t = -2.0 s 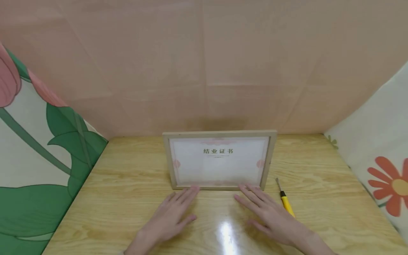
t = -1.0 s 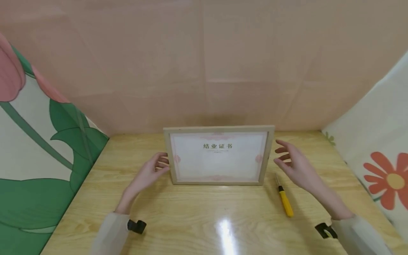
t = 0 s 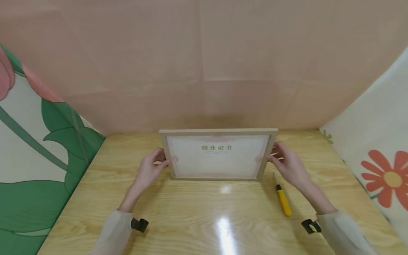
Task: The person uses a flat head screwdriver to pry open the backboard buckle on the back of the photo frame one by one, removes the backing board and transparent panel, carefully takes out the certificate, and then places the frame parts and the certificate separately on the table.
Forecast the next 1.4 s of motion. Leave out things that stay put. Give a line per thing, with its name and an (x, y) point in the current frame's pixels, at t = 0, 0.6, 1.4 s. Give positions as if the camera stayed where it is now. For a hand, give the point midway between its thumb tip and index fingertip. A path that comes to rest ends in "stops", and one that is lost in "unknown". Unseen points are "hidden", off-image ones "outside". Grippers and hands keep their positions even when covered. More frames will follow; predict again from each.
wooden photo frame: (217, 156) (217, 162) (216, 181)
left hand: (176, 160) (172, 160) (166, 188)
right hand: (276, 153) (281, 156) (288, 193)

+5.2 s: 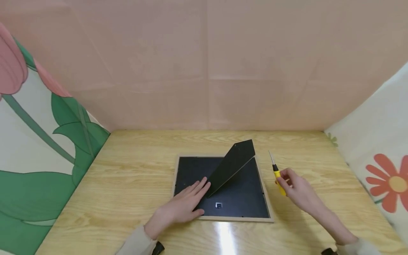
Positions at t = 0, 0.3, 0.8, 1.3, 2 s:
yellow-handled screwdriver: (278, 176) (258, 160) (256, 166) (256, 167) (230, 176)
right hand: (284, 178) (265, 164) (262, 167) (264, 170) (241, 180)

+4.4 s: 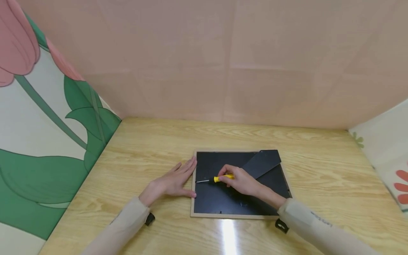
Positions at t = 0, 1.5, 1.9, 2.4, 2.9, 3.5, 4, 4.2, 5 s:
yellow-handled screwdriver: (217, 179) (218, 177) (218, 178) (218, 177) (217, 177) (211, 171) (214, 173) (212, 173) (203, 169)
right hand: (226, 179) (230, 178) (230, 178) (228, 177) (228, 177) (219, 173) (223, 172) (221, 173) (209, 167)

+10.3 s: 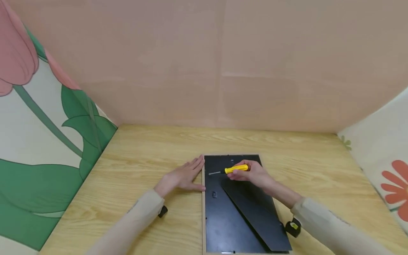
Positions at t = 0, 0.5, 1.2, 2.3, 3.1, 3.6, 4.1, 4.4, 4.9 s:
yellow-handled screwdriver: (229, 170) (227, 170) (225, 170) (224, 170) (224, 169) (221, 166) (213, 162) (210, 161) (204, 159)
right hand: (241, 170) (239, 171) (238, 171) (236, 171) (234, 168) (230, 166) (221, 162) (216, 160) (209, 159)

